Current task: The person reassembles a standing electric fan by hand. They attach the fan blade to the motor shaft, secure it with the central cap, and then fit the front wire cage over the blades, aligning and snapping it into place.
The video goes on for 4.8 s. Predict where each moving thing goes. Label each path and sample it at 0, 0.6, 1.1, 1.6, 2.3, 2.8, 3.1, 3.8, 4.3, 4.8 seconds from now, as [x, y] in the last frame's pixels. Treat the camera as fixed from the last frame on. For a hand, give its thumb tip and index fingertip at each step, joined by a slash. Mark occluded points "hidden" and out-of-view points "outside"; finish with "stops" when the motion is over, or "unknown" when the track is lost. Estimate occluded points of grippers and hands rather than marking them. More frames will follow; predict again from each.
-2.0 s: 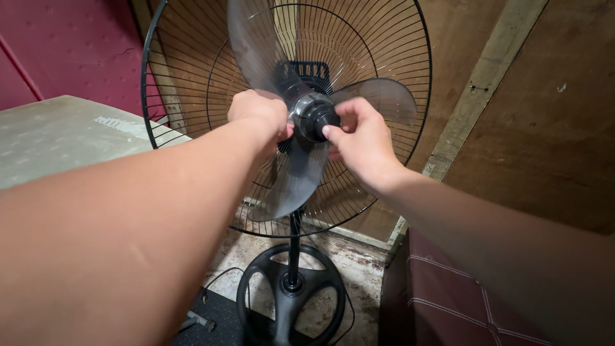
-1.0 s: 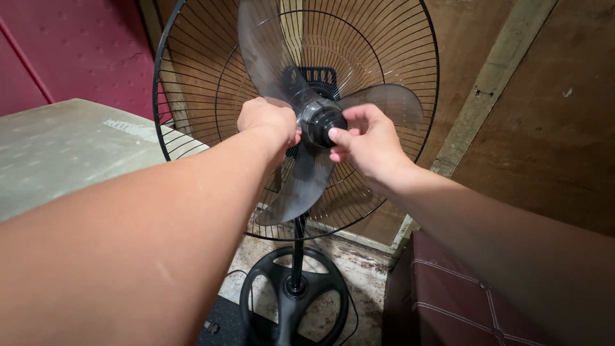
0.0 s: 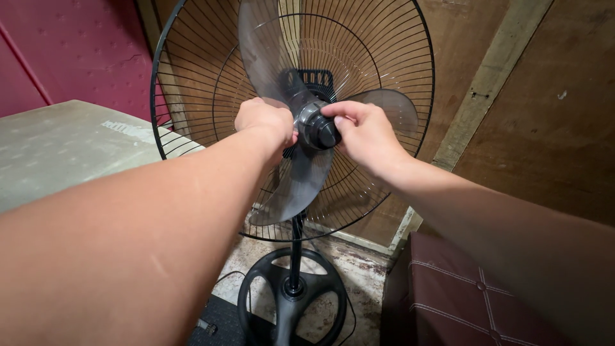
right hand: [336, 120]/[324, 116] [340, 126]/[335, 100] [347, 130]/[332, 109] [347, 137]/[320, 109] [338, 142]/[309, 122] [344, 129]/[334, 100] [341, 138]/[307, 115] [346, 140]/[330, 107] [337, 143]/[310, 115] [349, 141]/[322, 107]

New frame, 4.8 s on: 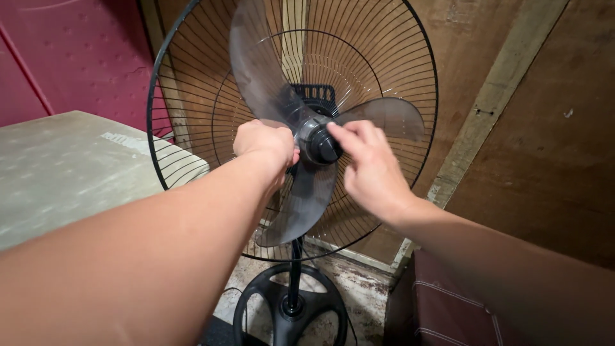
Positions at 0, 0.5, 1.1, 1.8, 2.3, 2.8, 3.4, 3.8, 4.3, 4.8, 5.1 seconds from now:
right hand: [357, 163]/[331, 128] [342, 163]/[317, 132] [327, 148]/[343, 118] [319, 142]/[347, 142] [317, 147]/[343, 134] [320, 162]/[328, 131] [314, 151]/[345, 134] [314, 163]/[327, 119] [315, 145]/[341, 132] [320, 137]/[335, 169] [329, 127]/[321, 161]

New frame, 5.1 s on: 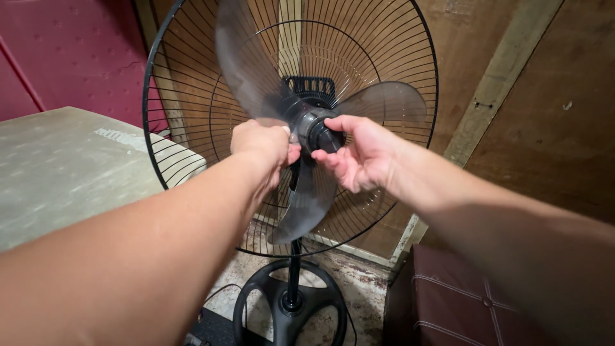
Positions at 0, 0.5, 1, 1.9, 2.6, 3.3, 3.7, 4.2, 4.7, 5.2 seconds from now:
black fan blade cap: [327, 136] [326, 134] [324, 134] [322, 132] [318, 130] [321, 131] [326, 127] [321, 129] [318, 135] [318, 146]
translucent three-blade fan propeller: [311, 127] [312, 123] [310, 124] [309, 124] [307, 121] [309, 120] [313, 116] [309, 121] [307, 129] [305, 143]
left hand: [284, 130]/[285, 129] [284, 131]/[288, 128] [282, 117]/[287, 120] [286, 116]/[293, 117] [282, 109]/[291, 112] [285, 110]/[291, 112] [292, 110]/[292, 112] [291, 113]/[294, 114] [282, 125]/[283, 133] [184, 169]/[173, 162]
right hand: [328, 121]/[321, 154] [319, 130]/[346, 167] [301, 151]/[342, 125] [312, 152]/[337, 127] [316, 156]/[334, 130] [312, 147]/[344, 119] [309, 134]/[345, 133] [311, 151]/[339, 124] [318, 157]/[344, 129] [333, 83]/[331, 76]

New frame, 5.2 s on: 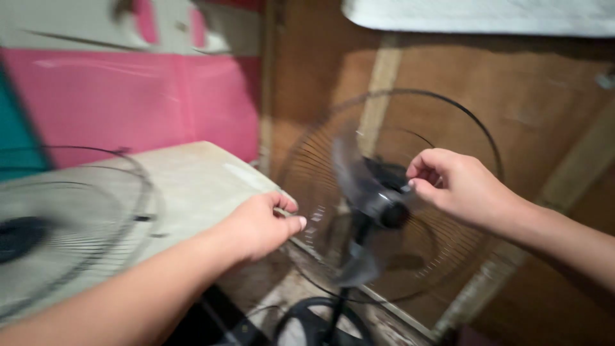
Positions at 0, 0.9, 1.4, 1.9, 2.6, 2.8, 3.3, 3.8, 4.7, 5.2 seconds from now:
front wire fan cage: [19, 236] [19, 236] [12, 251] [55, 187] [172, 146] [260, 151] [521, 221] [596, 294] [536, 243] [487, 241]
left hand: [301, 222]/[291, 212] outside outside outside outside outside outside outside [347, 102]/[353, 114] outside/[469, 17]
right hand: [415, 185]/[414, 180] [87, 264]/[43, 231] [96, 281]/[80, 283] [100, 163]/[108, 167] outside outside outside outside outside outside

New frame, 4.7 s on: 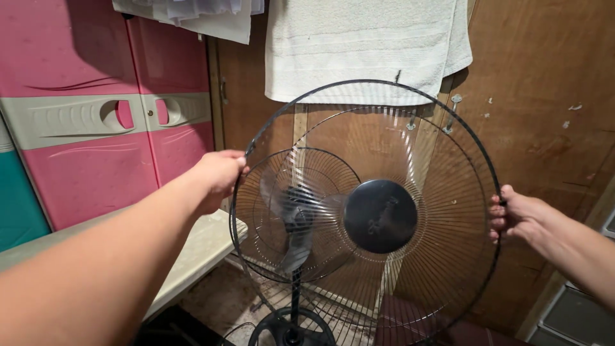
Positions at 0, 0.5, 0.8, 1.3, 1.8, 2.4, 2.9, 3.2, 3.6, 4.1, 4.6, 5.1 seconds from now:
front wire fan cage: [373, 216] [345, 218] [318, 233] [318, 237] [310, 243] [313, 222] [317, 217] [320, 218] [312, 221] [304, 218] [301, 220] [299, 220]
left hand: [245, 156]/[252, 161] [281, 106]/[285, 121] [295, 121]/[294, 138] [274, 123]/[273, 133] [221, 165]/[187, 168] [196, 180]/[209, 196] [193, 178]/[208, 193] [203, 188]/[212, 198] [212, 191]/[209, 200] [217, 194]/[214, 203] stops
right hand: [489, 187]/[489, 198] [519, 180]/[527, 186] [424, 136]/[418, 131] [394, 142]/[393, 155] [385, 167]/[386, 178] [387, 141]/[387, 150] [417, 175]/[403, 190] [421, 185]/[414, 193] [401, 194]/[396, 199] [386, 191]/[383, 196] [379, 196]/[374, 200] [376, 199]/[371, 203]

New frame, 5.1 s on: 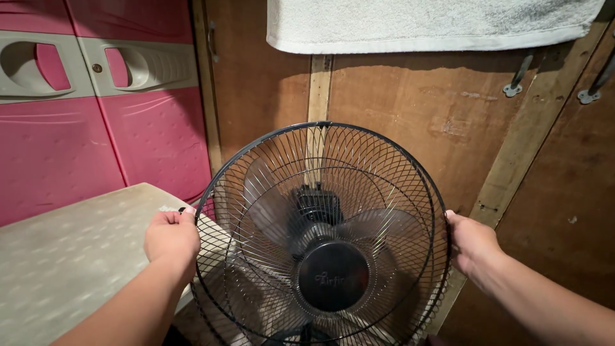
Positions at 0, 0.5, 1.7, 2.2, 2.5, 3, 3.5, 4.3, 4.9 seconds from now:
front wire fan cage: [329, 255] [326, 256] [323, 245] [318, 240] [318, 240] [314, 240] [314, 242] [315, 240] [326, 243]
left hand: [190, 211]/[185, 227] [192, 211]/[188, 223] [195, 219]/[173, 205] [190, 215]/[171, 196] [188, 210]/[171, 199] [181, 210]/[176, 208] [182, 212]/[180, 212] [182, 227]/[184, 206] [187, 230]/[177, 193]
right hand: [449, 212]/[439, 217] [445, 212]/[437, 217] [442, 218]/[448, 208] [442, 215]/[453, 203] [444, 215]/[450, 198] [443, 211]/[436, 199] [450, 197]/[435, 203] [446, 206]/[438, 203] [449, 208]/[446, 202]

